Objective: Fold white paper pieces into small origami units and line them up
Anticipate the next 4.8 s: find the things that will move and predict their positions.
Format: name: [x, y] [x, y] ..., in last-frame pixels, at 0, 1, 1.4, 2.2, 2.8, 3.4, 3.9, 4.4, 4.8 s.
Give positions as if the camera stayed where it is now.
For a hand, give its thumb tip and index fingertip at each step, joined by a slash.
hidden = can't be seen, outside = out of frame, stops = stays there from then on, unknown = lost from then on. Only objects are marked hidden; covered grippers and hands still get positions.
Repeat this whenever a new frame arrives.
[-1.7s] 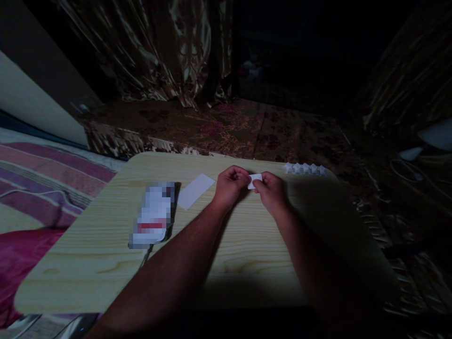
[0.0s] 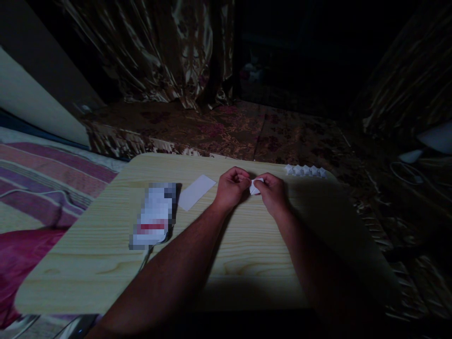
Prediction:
small folded white origami paper: [256, 186] [255, 181] [249, 171] [251, 172] [250, 175] [249, 175] stops

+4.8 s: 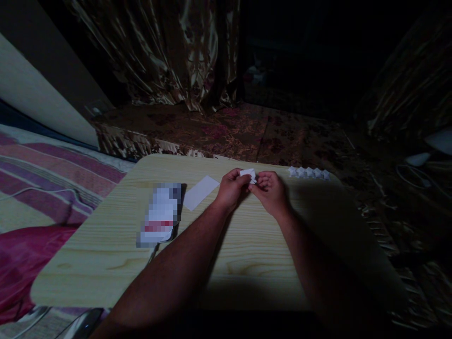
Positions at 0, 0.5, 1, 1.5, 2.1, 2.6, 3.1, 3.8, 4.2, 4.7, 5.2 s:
small folded white origami paper: [249, 175] [251, 178] [251, 183] stops
left hand: [252, 176]/[248, 178] [256, 183]/[253, 175] [257, 183]/[253, 178] [256, 181]/[253, 176] [255, 180]/[253, 178] [255, 181]/[253, 178] [256, 181]/[253, 178] [258, 185]/[255, 176] [258, 185]/[254, 177] [255, 181]/[253, 179] [255, 181]/[252, 179]
right hand: [250, 186]/[258, 177] [259, 183]/[259, 183] stops

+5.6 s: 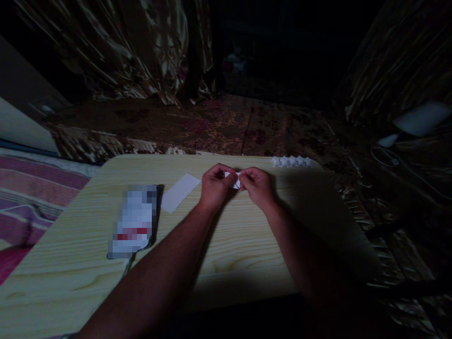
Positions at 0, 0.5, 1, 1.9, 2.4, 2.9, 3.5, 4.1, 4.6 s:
small folded white origami paper: [234, 179] [234, 179] [234, 179] [236, 177] [235, 175] [235, 167] [236, 168] [239, 170] [241, 170]
left hand: [237, 175]/[233, 173] [237, 175]/[233, 173] [237, 175]/[234, 173] [240, 179]/[236, 179] [239, 178]/[236, 178] [238, 175]/[234, 169] [240, 177]/[237, 179] [242, 178]/[238, 181] [244, 179]/[241, 184]

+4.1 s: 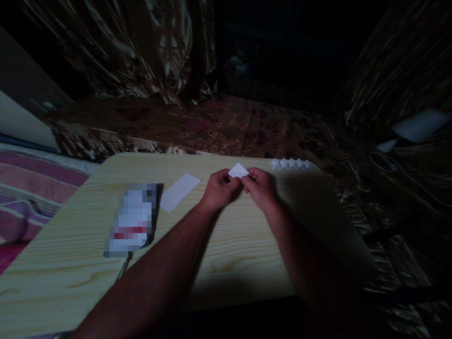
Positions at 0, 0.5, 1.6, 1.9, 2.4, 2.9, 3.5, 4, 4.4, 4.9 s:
left hand: [241, 179]/[238, 182] [244, 180]/[240, 185] [243, 180]/[239, 185] [241, 179]/[238, 184] [239, 178]/[236, 182] [232, 171]/[234, 170] [233, 175]/[233, 171] [235, 177]/[233, 168] stops

